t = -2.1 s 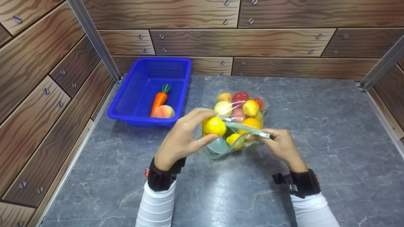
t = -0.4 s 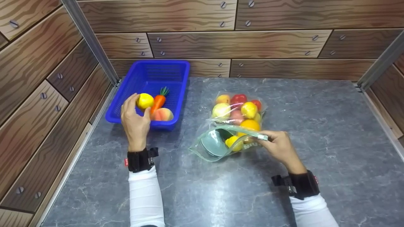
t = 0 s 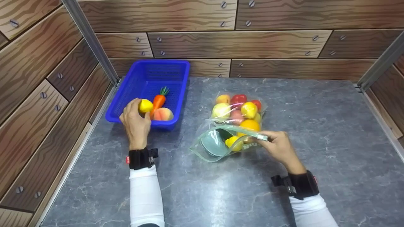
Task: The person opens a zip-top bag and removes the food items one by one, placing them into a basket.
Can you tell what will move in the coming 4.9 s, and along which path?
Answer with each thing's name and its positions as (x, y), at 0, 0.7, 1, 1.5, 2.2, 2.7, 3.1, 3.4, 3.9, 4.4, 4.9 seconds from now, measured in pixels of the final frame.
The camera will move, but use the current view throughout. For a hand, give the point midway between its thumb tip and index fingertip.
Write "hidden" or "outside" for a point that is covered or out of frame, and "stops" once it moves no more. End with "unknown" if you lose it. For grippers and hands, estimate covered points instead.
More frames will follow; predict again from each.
yellow lemon: (145, 106) (145, 113) (143, 113) (138, 113) stops
left hand: (153, 109) (153, 111) (158, 109) (189, 112) unknown

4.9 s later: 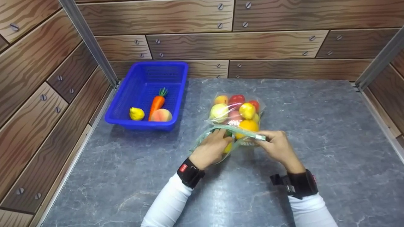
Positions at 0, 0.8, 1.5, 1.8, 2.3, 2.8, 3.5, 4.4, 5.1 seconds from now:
yellow lemon: (227, 146) (227, 145) (223, 139) (216, 129) (192, 110) (169, 95) (165, 97) (168, 105) (170, 100)
left hand: (233, 147) (232, 146) (231, 142) (222, 132) (197, 114) (176, 99) (171, 102) (173, 109) (182, 109)

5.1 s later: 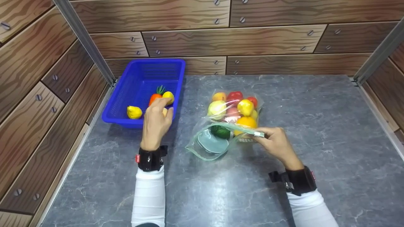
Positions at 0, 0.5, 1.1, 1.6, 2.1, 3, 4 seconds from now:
dark green avocado: (220, 131) (220, 131) (220, 131) (224, 133) (228, 134) (225, 139) (225, 140)
left hand: (180, 107) (207, 118) (231, 146) (233, 137) (233, 136) (229, 145) (230, 146)

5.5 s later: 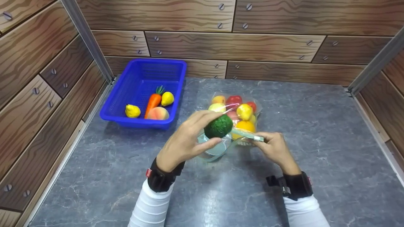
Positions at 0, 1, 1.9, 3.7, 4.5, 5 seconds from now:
dark green avocado: (218, 126) (168, 97) (161, 105) (166, 103) stops
left hand: (227, 130) (176, 100) (169, 106) (198, 112) (239, 147) (236, 149)

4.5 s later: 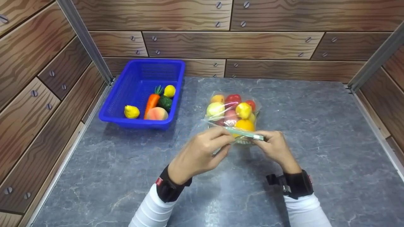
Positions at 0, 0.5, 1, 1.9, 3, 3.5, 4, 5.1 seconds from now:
large orange: (244, 129) (244, 129) (244, 129) hidden (241, 131) (233, 134) (224, 138) (220, 149)

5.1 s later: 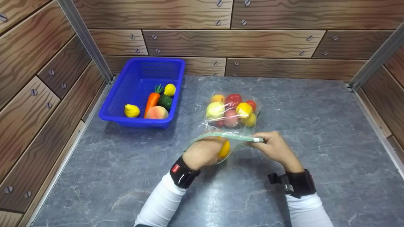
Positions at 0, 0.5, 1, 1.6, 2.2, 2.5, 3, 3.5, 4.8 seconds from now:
large orange: (221, 148) (223, 151) (223, 152) (224, 151) (220, 133) (207, 119) (182, 104) (155, 94) (141, 104)
left hand: (227, 153) (232, 154) (233, 155) (235, 155) (229, 139) (216, 124) (192, 107) (166, 96) (150, 104)

